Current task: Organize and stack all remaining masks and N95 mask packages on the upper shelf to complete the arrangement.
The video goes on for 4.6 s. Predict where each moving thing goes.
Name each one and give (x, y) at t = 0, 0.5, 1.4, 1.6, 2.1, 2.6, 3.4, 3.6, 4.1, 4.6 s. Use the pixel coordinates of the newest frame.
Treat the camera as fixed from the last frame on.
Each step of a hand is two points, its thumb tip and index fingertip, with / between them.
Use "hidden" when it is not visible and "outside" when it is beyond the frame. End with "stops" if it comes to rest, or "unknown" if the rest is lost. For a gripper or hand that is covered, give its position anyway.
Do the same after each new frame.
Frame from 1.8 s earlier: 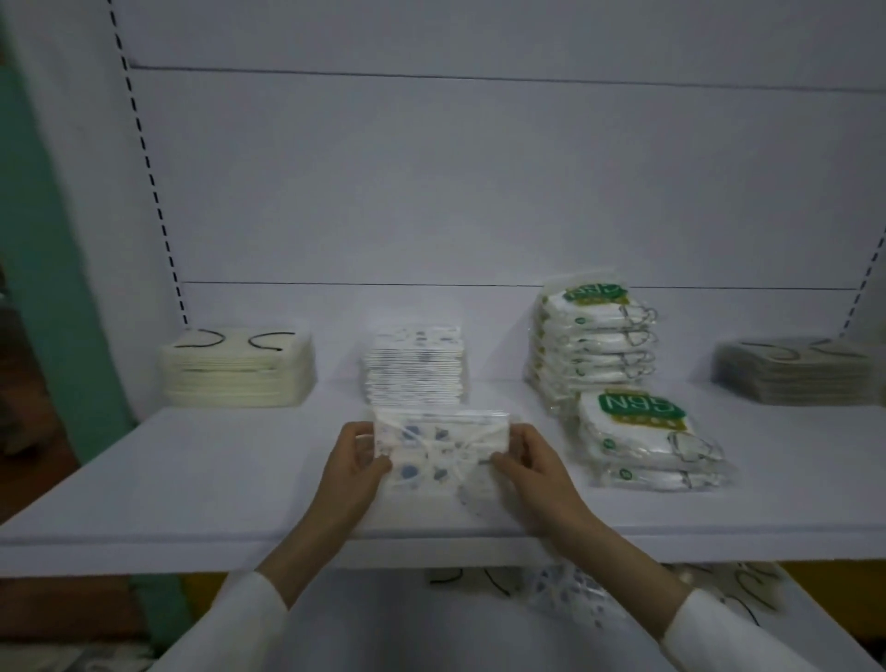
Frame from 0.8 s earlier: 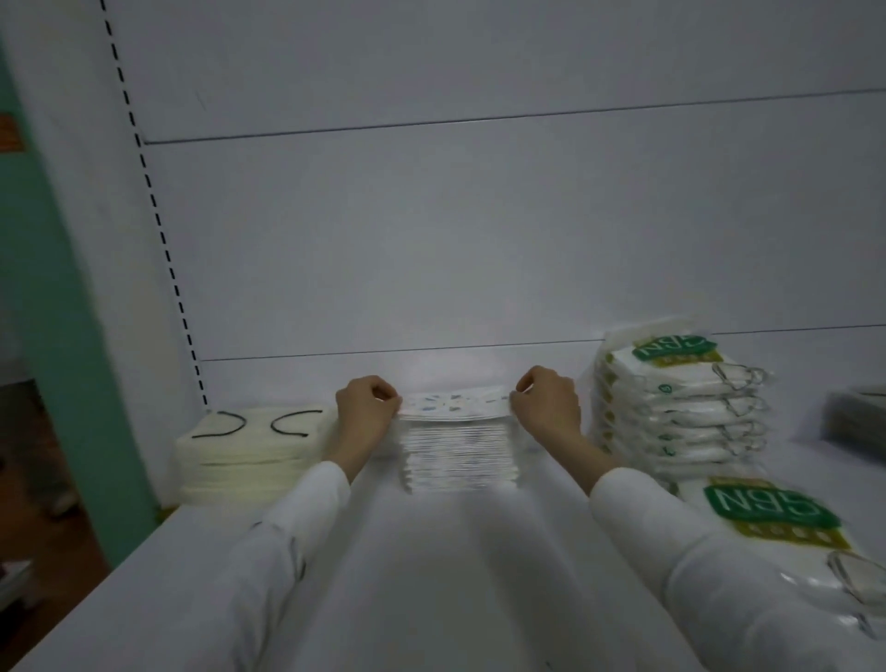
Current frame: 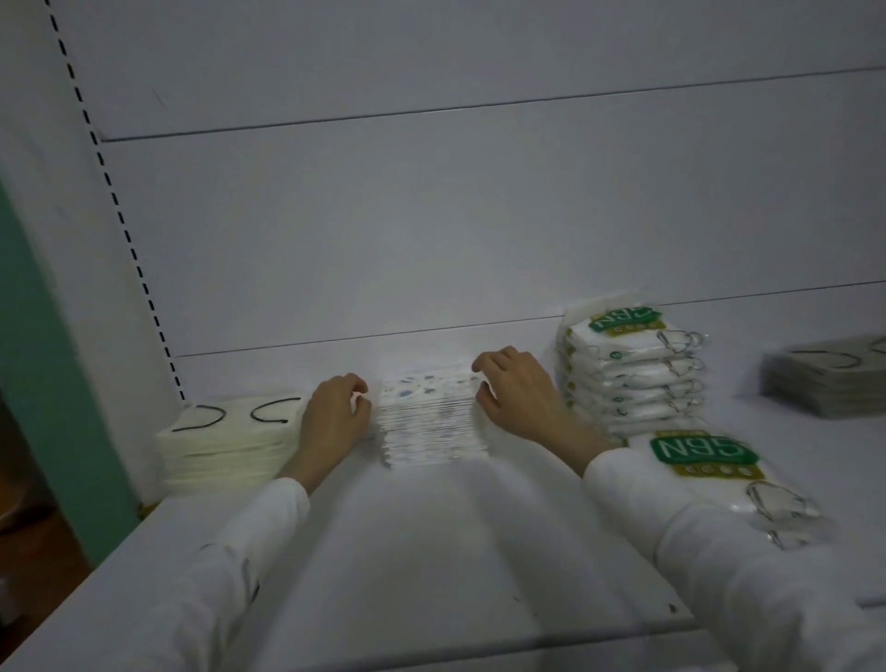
N95 mask package: hidden (675, 627) (675, 627) (675, 627) (686, 621) outside outside outside outside outside
N95 mask package: hidden (740, 613) (740, 613) (740, 613) (740, 613) (740, 613) (713, 610) (727, 611) (731, 635) (722, 633)
left hand: (359, 396)/(362, 391) (488, 513)/(510, 501) outside outside outside outside outside outside outside outside
right hand: (488, 384)/(483, 376) (646, 490)/(625, 467) outside outside (691, 632)/(701, 641) outside (736, 614)/(742, 605) (747, 618)/(759, 598) (757, 634)/(742, 623) (735, 608)/(729, 595)

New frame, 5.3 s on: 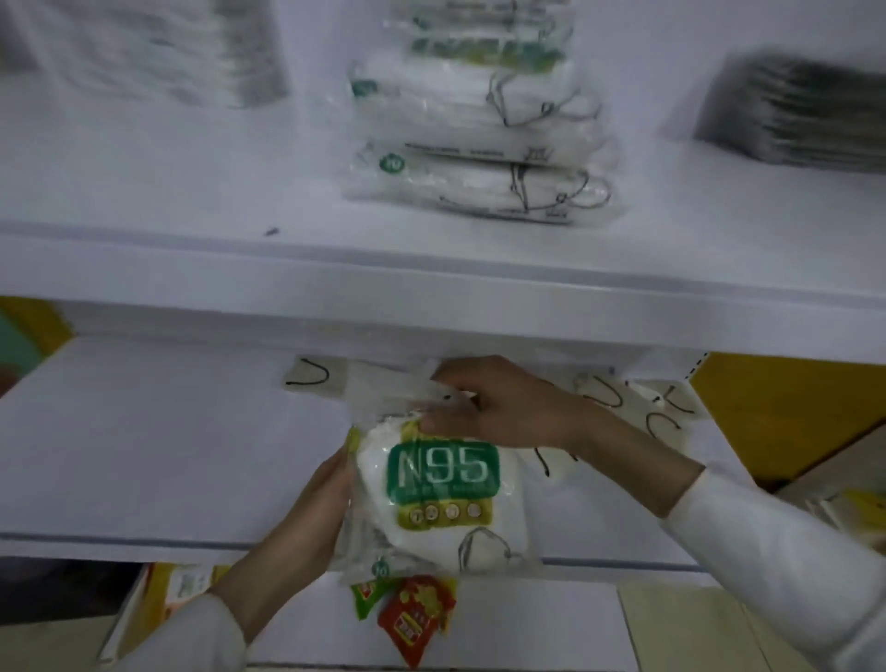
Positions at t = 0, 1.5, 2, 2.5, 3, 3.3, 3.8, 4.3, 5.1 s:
N95 mask package: (440, 485) outside outside outside outside stops
blue-patterned white mask packet: (471, 396) (471, 396) (471, 396) (471, 396) (471, 396) (471, 396) (471, 396) (419, 422) (364, 457)
left hand: (395, 441)/(411, 456) outside outside outside (432, 145)/(450, 93) (378, 560)/(395, 566) (295, 533)/(313, 526) (352, 495)/(362, 489) (352, 467)/(350, 455)
right hand: (413, 414)/(416, 414) outside outside outside (846, 182)/(735, 138) (615, 579)/(580, 567) (475, 466)/(484, 435) (411, 486)/(412, 467) (371, 459)/(371, 447)

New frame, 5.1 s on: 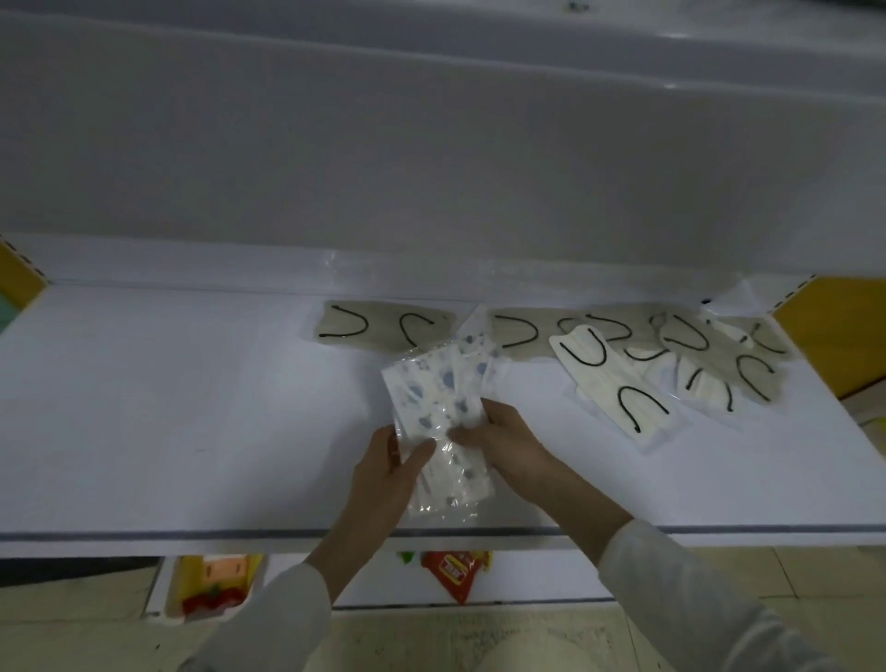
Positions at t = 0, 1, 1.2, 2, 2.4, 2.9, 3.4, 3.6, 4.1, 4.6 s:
blue-patterned white mask packet: (438, 427) (344, 437) (379, 454) (731, 629) hidden hidden hidden hidden hidden outside
blue-patterned white mask packet: (479, 349) (460, 402) (495, 431) (775, 555) hidden hidden hidden hidden hidden outside
left hand: (428, 441)/(421, 426) (341, 462)/(338, 435) (371, 469)/(366, 444) (687, 580)/(718, 557) unknown
right hand: (448, 430)/(443, 414) (478, 426)/(481, 426) (522, 469)/(513, 457) (769, 540)/(759, 431) unknown

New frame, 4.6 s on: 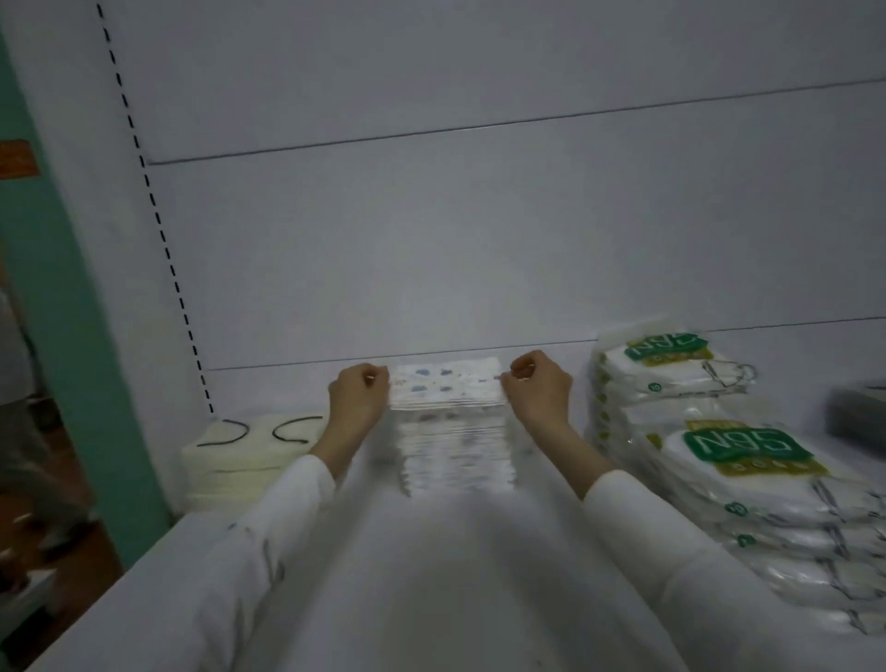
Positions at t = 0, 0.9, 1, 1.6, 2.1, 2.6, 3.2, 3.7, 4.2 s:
blue-patterned white mask packet: (444, 384) (452, 401) stops
blue-patterned white mask packet: (444, 384) (452, 401) stops
left hand: (383, 369)/(388, 378) (386, 394)/(389, 395) (384, 399)/(384, 396) outside/(594, 664) outside outside outside outside outside
right hand: (509, 372)/(510, 368) (500, 377)/(504, 366) (493, 377)/(494, 363) outside/(724, 632) outside outside outside outside outside/(606, 667)

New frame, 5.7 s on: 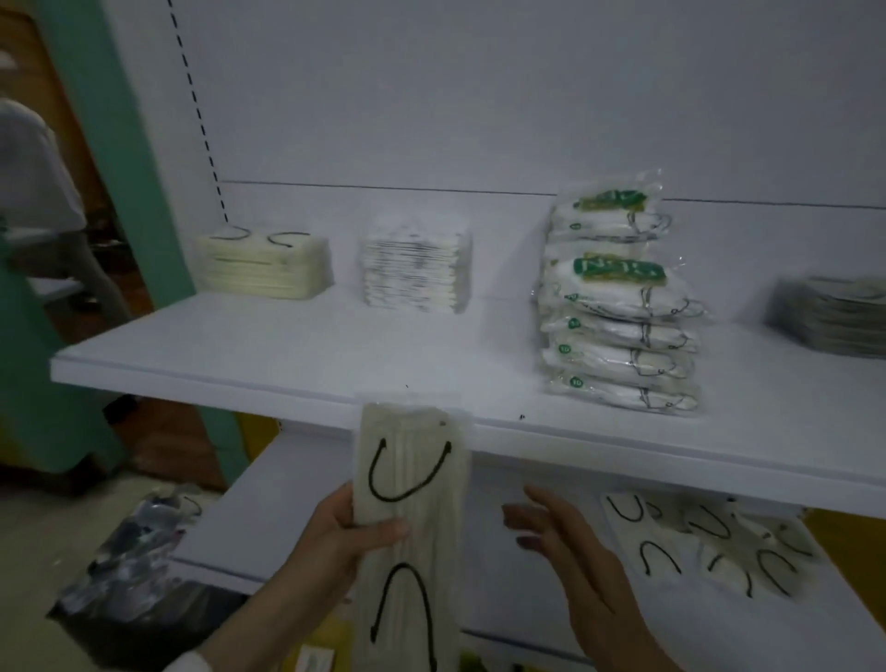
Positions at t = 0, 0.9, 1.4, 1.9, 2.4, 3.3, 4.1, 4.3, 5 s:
grey mask with black loops: (408, 540) (369, 302) (370, 318) (544, 282) outside outside outside stops
grey mask with black loops: (408, 540) (381, 308) (379, 323) (550, 289) outside outside outside stops
left hand: (417, 550)/(418, 486) (317, 308)/(315, 277) (311, 326)/(318, 322) (445, 283)/(448, 273) outside (827, 268)/(824, 266) (815, 271)/(800, 262) (865, 303)/(861, 295) (773, 665)/(801, 656)
right hand: (542, 530)/(512, 496) (437, 307)/(429, 283) (431, 337)/(440, 321) (674, 329)/(678, 302) outside outside outside outside outside/(874, 625)

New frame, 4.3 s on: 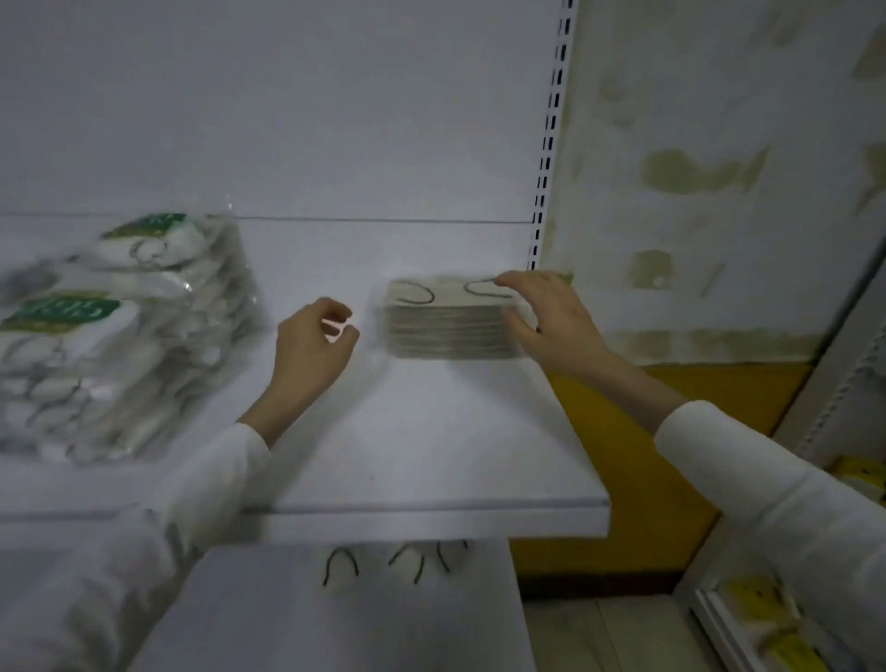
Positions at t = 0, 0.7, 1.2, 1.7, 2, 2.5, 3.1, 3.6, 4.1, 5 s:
grey mask with black loops: (427, 540) (427, 540) (431, 533) (419, 625) (405, 635) (390, 646) (402, 644) (399, 644) outside (325, 665)
grey mask with black loops: hidden (460, 529) (460, 529) (460, 529) (468, 551) (480, 587) (490, 531) (476, 596) outside (286, 661)
left hand: (351, 323)/(351, 314) outside (345, 653)/(360, 645) (402, 648)/(402, 589) (418, 642)/(406, 633) (377, 649)/(384, 644) (394, 656)/(395, 629) (378, 615)/(397, 622) (412, 656)/(411, 643) (286, 671)/(298, 643)
right hand: (505, 304)/(499, 282) (451, 606)/(442, 606) (450, 553)/(463, 548) (440, 634)/(439, 615) (444, 539)/(439, 536) (474, 592)/(489, 544) (502, 546)/(504, 536) (502, 607)/(484, 586) (419, 632)/(401, 605) (406, 526)/(421, 516)

